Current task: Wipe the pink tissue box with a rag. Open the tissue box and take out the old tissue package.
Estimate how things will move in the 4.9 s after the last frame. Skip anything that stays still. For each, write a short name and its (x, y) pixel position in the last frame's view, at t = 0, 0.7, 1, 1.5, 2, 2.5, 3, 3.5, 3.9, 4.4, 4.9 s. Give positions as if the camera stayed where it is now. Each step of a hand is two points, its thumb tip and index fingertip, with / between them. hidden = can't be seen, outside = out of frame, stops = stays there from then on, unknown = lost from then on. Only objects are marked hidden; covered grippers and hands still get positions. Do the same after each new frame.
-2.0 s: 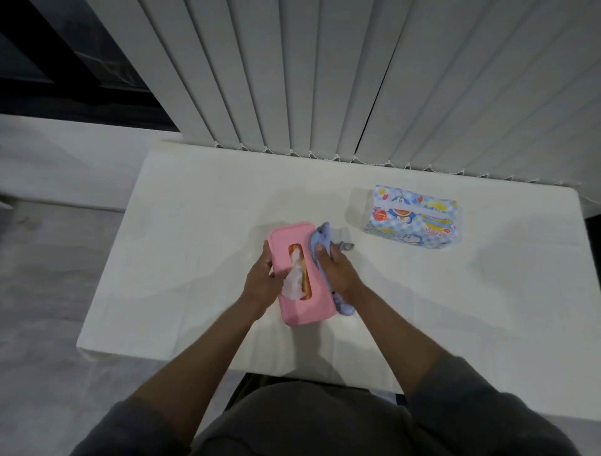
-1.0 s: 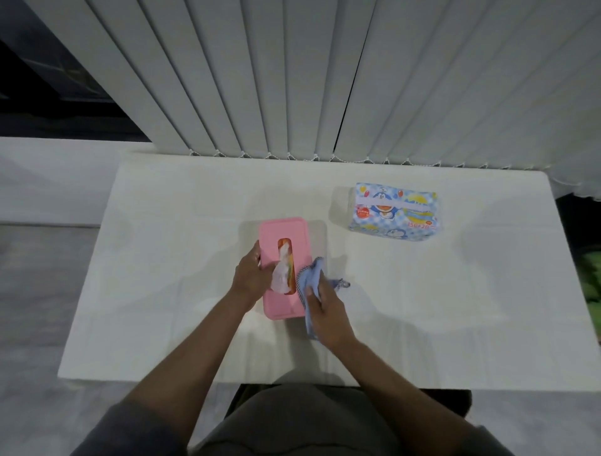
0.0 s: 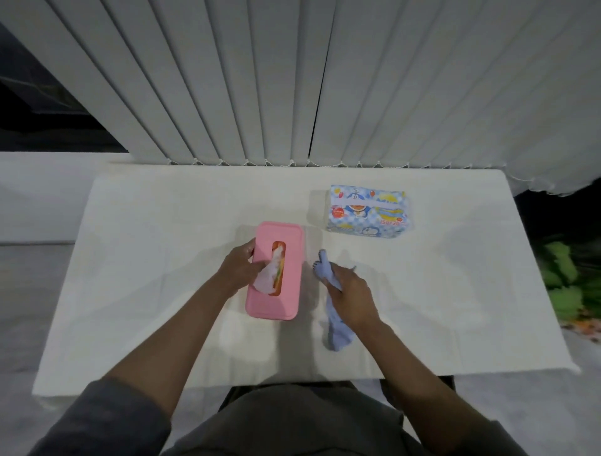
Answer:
pink tissue box lid: (277, 270) (278, 263) (286, 274) (271, 284) (277, 281) (281, 284) (281, 284) (276, 252) (267, 220) (273, 227) (281, 224)
beige tissue box base: hidden hidden hidden hidden hidden hidden hidden (287, 304) (288, 290) (297, 291) (297, 291)
light blue rag: (334, 301) (356, 287) (366, 301) stops
yellow tissue package: (273, 270) (272, 271) (278, 278) (268, 283) (275, 276) (277, 277) (276, 287) (276, 287) (276, 287) (276, 287) (283, 291)
left hand: (277, 258)/(273, 243) (303, 308)/(250, 275) (271, 317)/(257, 258) (257, 314)/(244, 250) (237, 273)/(254, 283) (237, 280)/(244, 299) (237, 280)/(244, 297) (236, 287)/(238, 291) (239, 300)/(242, 290) (237, 287)/(235, 278) (264, 280)/(272, 289)
right hand: (331, 281)/(325, 275) (350, 302)/(353, 286) (310, 286)/(315, 242) (296, 317)/(293, 250) (301, 313)/(296, 253) (302, 311)/(296, 264) (303, 313)/(297, 260) (303, 286)/(303, 216) (288, 250)/(285, 195) (289, 255)/(290, 197) (319, 288)/(317, 297)

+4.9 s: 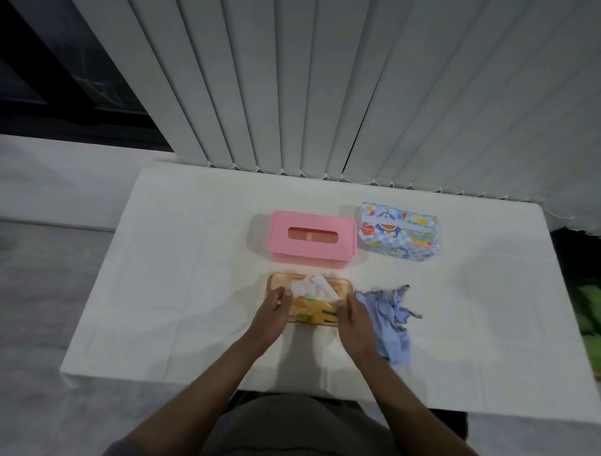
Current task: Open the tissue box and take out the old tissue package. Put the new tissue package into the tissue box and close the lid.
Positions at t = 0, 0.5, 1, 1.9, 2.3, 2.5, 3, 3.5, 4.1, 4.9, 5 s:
yellow tissue package: (313, 302) (252, 280) (214, 280) stops
blue cartoon tissue package: (398, 231) (398, 231) (398, 231) (401, 229) (401, 231) (399, 231) (426, 209) (327, 278) (312, 297) stops
white sealing strip: (399, 224) (399, 224) (399, 224) (399, 224) (399, 224) (399, 224) (427, 205) (328, 277) (312, 295) (290, 296) (280, 295)
left hand: (291, 289)/(299, 299) (221, 269)/(238, 272) (175, 256)/(201, 273) (381, 232)/(377, 224) (385, 221)/(368, 214) (389, 214)/(361, 213) (400, 202)/(390, 203) (308, 289)/(300, 268) (285, 308)/(285, 292) (268, 307)/(267, 308) (268, 307)/(268, 305)
right hand: (344, 303)/(341, 312) (279, 280)/(275, 285) (236, 279)/(244, 290) (429, 250)/(439, 236) (432, 242)/(431, 247) (429, 242)/(429, 248) (484, 227)/(472, 221) (368, 306)/(369, 287) (347, 316)/(345, 306) (311, 305)/(310, 291) (293, 302)/(290, 289)

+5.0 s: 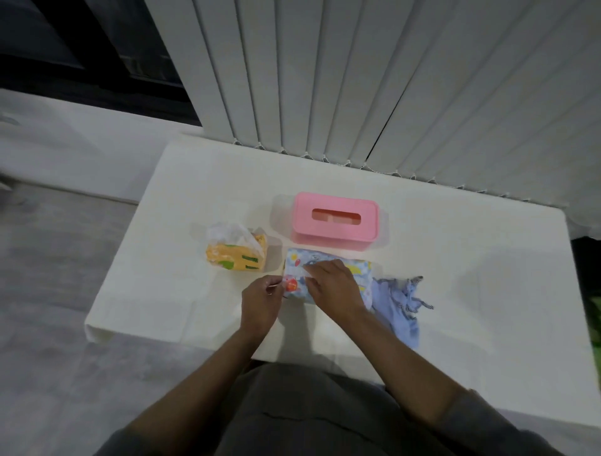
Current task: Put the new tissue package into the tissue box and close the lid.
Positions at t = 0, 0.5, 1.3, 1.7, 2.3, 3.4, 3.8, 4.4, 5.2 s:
white sealing strip: (298, 271) (303, 259) (313, 240) (397, 255) (451, 256) (439, 267) stops
left hand: (285, 282)/(285, 280) (283, 280)/(287, 283) (284, 283)/(283, 288) (279, 283)/(279, 287) (279, 280)/(279, 283) (298, 264)/(302, 264) (299, 265)/(305, 265) (301, 261)/(304, 260) (316, 220)/(302, 220)
right hand: (310, 279)/(308, 267) (313, 286)/(308, 277) (326, 247)/(320, 251) (423, 236)/(416, 240) (470, 261)/(478, 265) (352, 270)/(348, 274) (344, 282)/(346, 287) (346, 266)/(345, 265) (368, 225)/(368, 230)

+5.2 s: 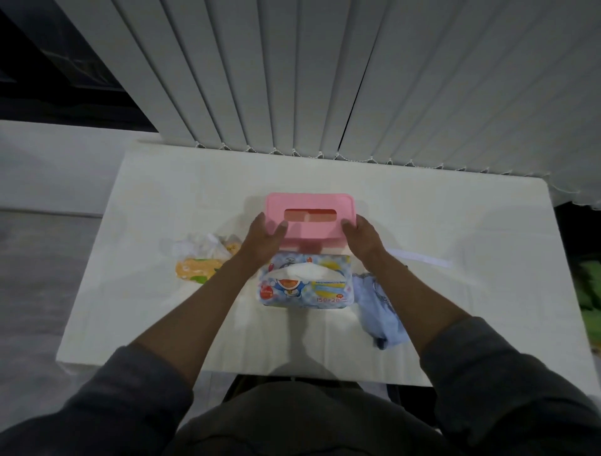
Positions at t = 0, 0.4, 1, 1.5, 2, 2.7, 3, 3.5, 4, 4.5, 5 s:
pink tissue box lid: (310, 220) (320, 205) (319, 271) (300, 277) stops
left hand: (288, 223)/(275, 223) (282, 203)/(280, 201) (272, 272)/(277, 260) (257, 262)/(271, 268) (256, 268)/(264, 273) (270, 320)/(268, 255) (269, 318)/(265, 259) (262, 305)/(262, 267) (271, 279)/(278, 268) (278, 275)/(287, 267) (281, 272)/(285, 269)
right hand: (344, 221)/(346, 225) (368, 207)/(365, 222) (371, 276)/(364, 291) (346, 283)/(341, 282) (348, 285)/(349, 300) (336, 323)/(340, 255) (334, 317)/(338, 259) (365, 287)/(357, 266) (326, 270)/(329, 275) (322, 277)/(320, 278) (326, 274)/(322, 274)

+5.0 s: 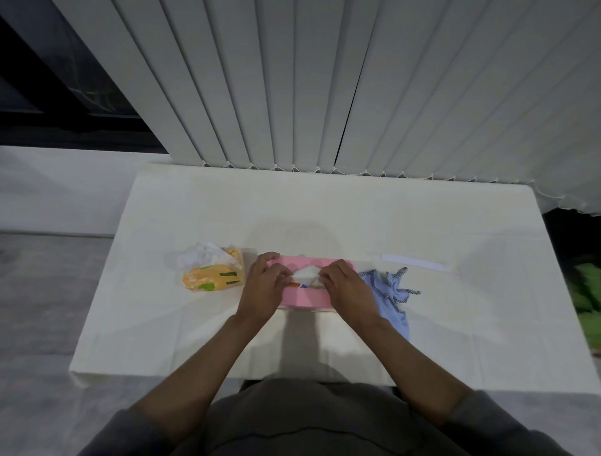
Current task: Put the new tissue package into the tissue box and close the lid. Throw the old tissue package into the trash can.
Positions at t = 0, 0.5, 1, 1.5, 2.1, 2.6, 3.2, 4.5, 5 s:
pink tissue box lid: (306, 283) (308, 282) (310, 248) (313, 215) stops
yellow tissue package: (212, 268) (212, 268) (212, 268) (212, 268) (212, 268) (212, 268) (247, 263) (417, 289) (529, 422)
blue cartoon tissue package: (306, 279) (308, 278) (311, 242) (313, 208) stops
white sealing strip: (414, 262) (414, 262) (414, 262) (414, 262) (414, 262) (414, 262) (414, 262) (474, 296) outside
left hand: (285, 277)/(288, 275) (270, 280)/(273, 283) (269, 245)/(279, 250) (276, 211)/(285, 218) (246, 257)/(248, 245) (195, 283)/(180, 281) (216, 275)/(223, 281) (384, 288)/(387, 293) (503, 389)/(497, 391)
right hand: (327, 277)/(323, 278) (348, 289)/(345, 292) (353, 250)/(348, 265) (352, 213)/(354, 229) (299, 265)/(294, 266) (235, 279)/(232, 275) (273, 274)/(271, 256) (467, 296)/(463, 308) outside

